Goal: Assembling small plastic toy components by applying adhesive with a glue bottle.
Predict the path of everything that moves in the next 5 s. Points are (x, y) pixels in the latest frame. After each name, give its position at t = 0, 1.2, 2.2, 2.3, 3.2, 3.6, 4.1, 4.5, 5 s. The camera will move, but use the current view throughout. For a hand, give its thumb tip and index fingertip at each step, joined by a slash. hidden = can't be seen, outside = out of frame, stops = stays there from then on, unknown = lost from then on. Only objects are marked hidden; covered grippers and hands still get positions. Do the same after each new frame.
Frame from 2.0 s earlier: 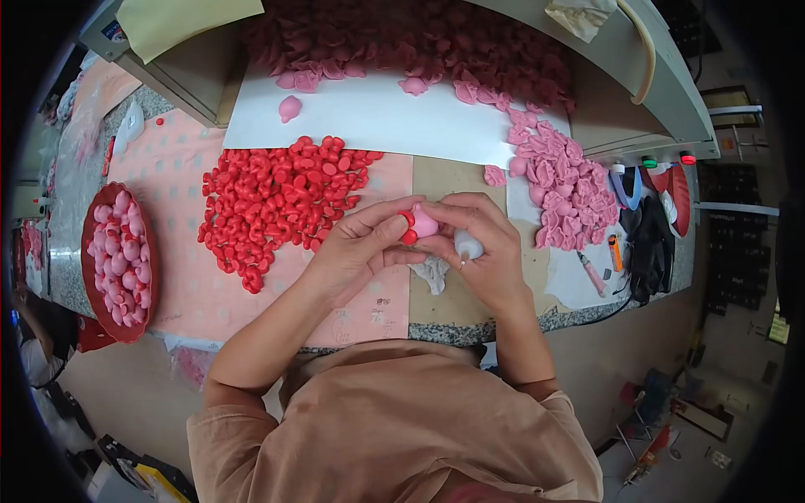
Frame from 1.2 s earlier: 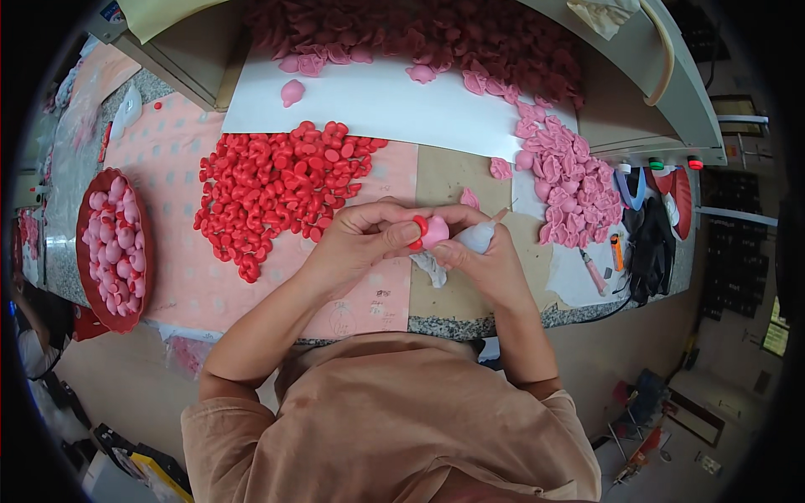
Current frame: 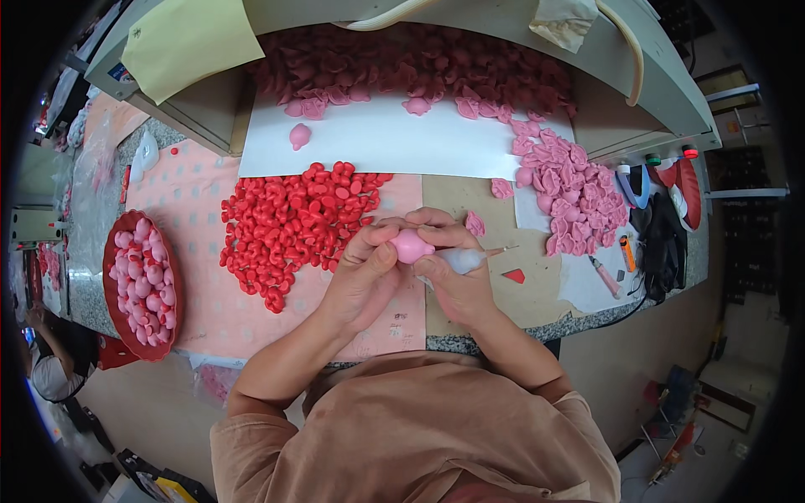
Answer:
pink toy figure with red shoes: (410, 245) (396, 217) (401, 223) (401, 223) (394, 218) (395, 218) (393, 221) (395, 222) (401, 227)
small glue bottle with needle tip: (463, 260) (469, 249) (440, 255) (439, 255) (449, 244) (445, 243) (449, 240) (455, 232) (461, 225)
left hand: (384, 252)/(390, 235) (380, 224)/(384, 201) (385, 230)/(385, 212) (385, 229)/(387, 213) (377, 222)/(379, 203) (390, 229)/(387, 206) (366, 207)/(384, 197) (376, 215)/(388, 201) (403, 241)/(401, 215)
right hand: (421, 276)/(425, 239) (445, 231)/(450, 222) (427, 244)/(432, 228) (425, 243)/(432, 230) (423, 231)/(429, 221) (426, 243)/(430, 227) (415, 234)/(411, 213) (420, 231)/(412, 215) (426, 228)/(416, 215)

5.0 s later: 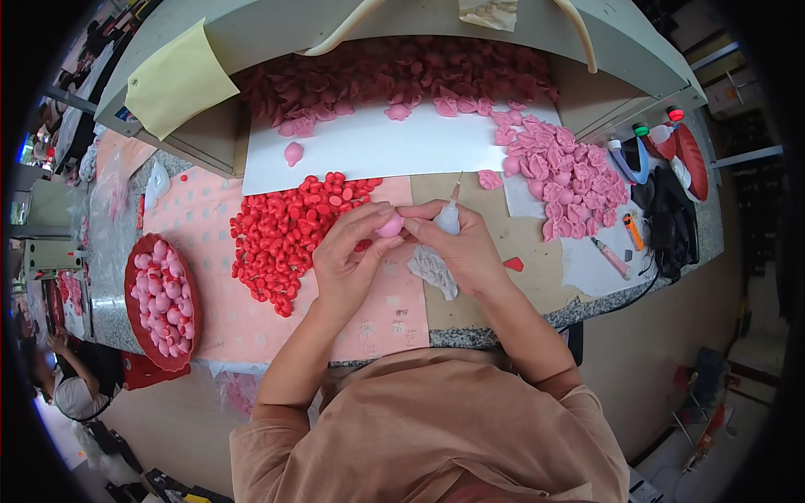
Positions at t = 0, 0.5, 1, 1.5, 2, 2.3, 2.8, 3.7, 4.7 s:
pink toy figure with red shoes: (390, 225) (389, 223) (385, 220) (386, 222) (379, 218) (384, 223) (368, 216) (399, 226) (407, 238)
small glue bottle with needle tip: (448, 218) (449, 216) (446, 214) (444, 213) (438, 225) (431, 233) (427, 231) (434, 241) (450, 230)
left hand: (393, 238)/(387, 214) (390, 239)/(382, 213) (388, 238)/(382, 211) (388, 238)/(380, 208) (379, 230)/(371, 199) (379, 232)/(377, 203) (348, 207)/(373, 195) (380, 235)/(391, 215) (392, 242)/(395, 226)
right hand: (414, 224)/(404, 213) (415, 222)/(405, 214) (414, 221)/(404, 215) (414, 214)/(403, 214) (403, 234)/(401, 202) (397, 241)/(396, 208) (391, 243)/(400, 199) (400, 246)/(401, 210) (420, 243)/(406, 217)

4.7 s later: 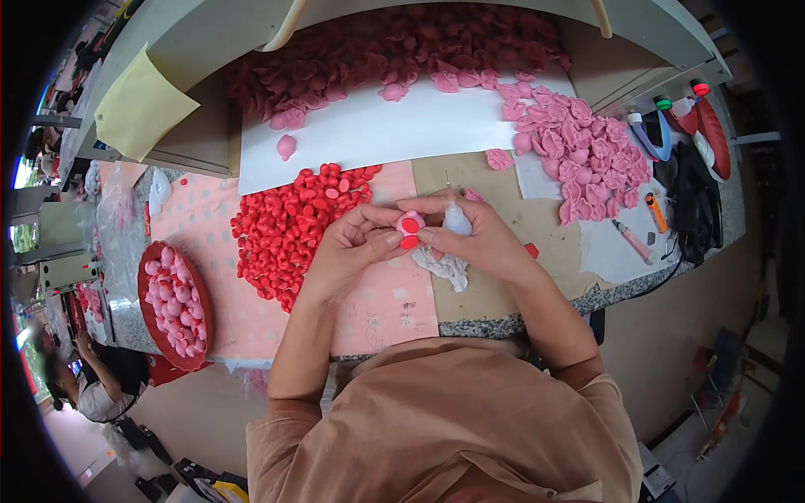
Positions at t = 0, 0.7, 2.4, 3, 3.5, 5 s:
pink toy figure with red shoes: (410, 229) (414, 242) (414, 244) (414, 244) (415, 245) (413, 227)
small glue bottle with needle tip: (457, 219) (455, 225) hidden (456, 228) hidden (454, 235)
left hand: (394, 234)/(397, 216) (401, 247)/(402, 233) (403, 250)/(402, 234) (402, 251)/(402, 235) (402, 252)/(402, 237) (409, 246)/(408, 219)
right hand: (424, 234)/(408, 206) (424, 246)/(408, 223) unknown

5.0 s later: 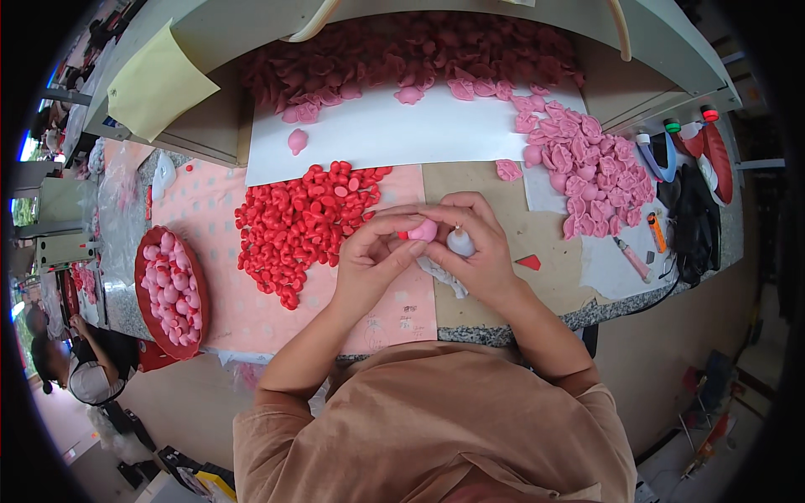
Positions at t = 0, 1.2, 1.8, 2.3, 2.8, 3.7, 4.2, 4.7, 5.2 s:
pink toy figure with red shoes: (420, 230) (416, 225) (417, 229) (416, 230) (416, 230) (416, 230) (416, 228) (410, 225) (407, 221)
small glue bottle with needle tip: (460, 241) (465, 224) (464, 223) (462, 222) (462, 222) (462, 223) (461, 220) (461, 223) (462, 232)
left hand: (415, 249)/(416, 222) (406, 236)/(410, 203) (407, 237)/(413, 207) (407, 237)/(413, 210) (408, 237)/(415, 211) (407, 236)/(413, 209) (406, 235)/(414, 210) (395, 226)/(403, 193) (387, 215)/(407, 203)
right hand: (428, 246)/(428, 212) (434, 230)/(429, 211) stops

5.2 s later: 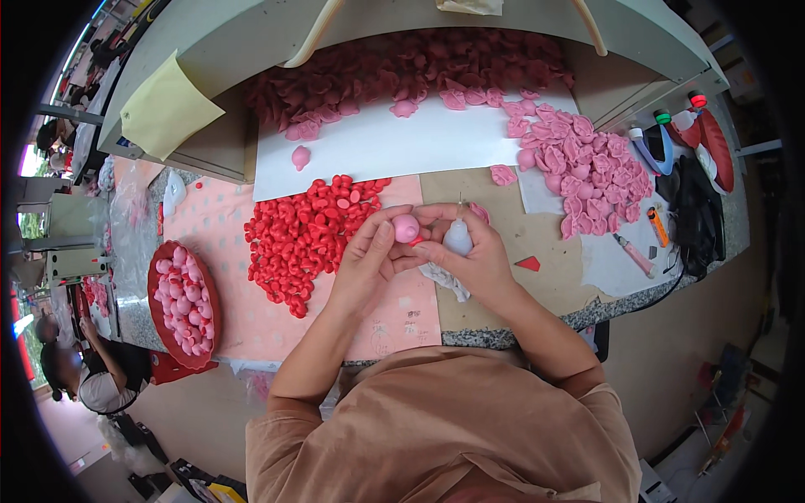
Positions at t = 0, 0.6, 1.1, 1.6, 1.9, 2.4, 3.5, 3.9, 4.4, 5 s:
pink toy figure with red shoes: (405, 229) (406, 228) (403, 225) (403, 225) (407, 232) (409, 237) (414, 240) (401, 234) (408, 226) (155, 283)
small glue bottle with needle tip: (458, 236) (455, 240) (462, 228) (463, 225) (463, 224) hidden (457, 232) (451, 231) (457, 226) (486, 248)
left hand: (386, 224)/(405, 212) (389, 229)/(404, 211) (396, 234)/(396, 211) (400, 238)/(395, 216) (413, 248)/(402, 219) (416, 253)/(404, 225) (417, 256)/(406, 229) (390, 243)/(395, 219) (401, 238)/(412, 206) (173, 282)/(164, 276)
right hand: (424, 248)/(421, 212) (424, 244)/(419, 215) (430, 235)/(426, 227) stops

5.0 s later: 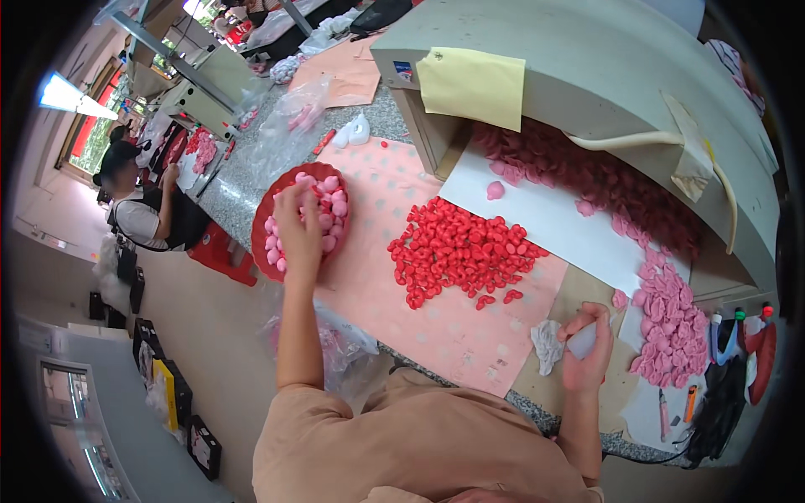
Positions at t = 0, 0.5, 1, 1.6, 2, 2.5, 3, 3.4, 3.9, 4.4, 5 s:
small glue bottle with needle tip: (584, 340) (616, 376) (565, 362) (533, 357) (536, 376) (522, 373) (582, 354) (587, 316) (594, 325) (589, 322) (550, 267)
crumpled white tissue: (546, 345) (551, 337) (542, 320) (523, 332) (499, 269) (527, 337) (527, 344) (556, 353) stops
pink plastic shell piece: hidden (572, 321) (572, 321) (572, 321) (572, 321) (572, 321) (572, 321) (571, 295) (574, 300) (565, 290) (494, 206)
left hand: (321, 196)/(316, 185) (528, 345)/(541, 336) (540, 304)/(545, 307) (530, 320)/(531, 314) (489, 248)/(503, 244) (519, 340)/(522, 329) (521, 351)/(523, 344) (546, 374)/(557, 367) (564, 317)/(577, 280) (561, 307)/(576, 259) (484, 209)/(492, 184)
right hand: (605, 314)/(586, 309) (602, 367)/(614, 358) (548, 364)/(560, 344) (517, 359)/(530, 334) (519, 382)/(517, 358) (508, 380)/(503, 356) (567, 350)/(582, 333) (580, 321)/(592, 292) (585, 317)/(592, 297) (573, 313)/(581, 291) (545, 270)/(548, 254)

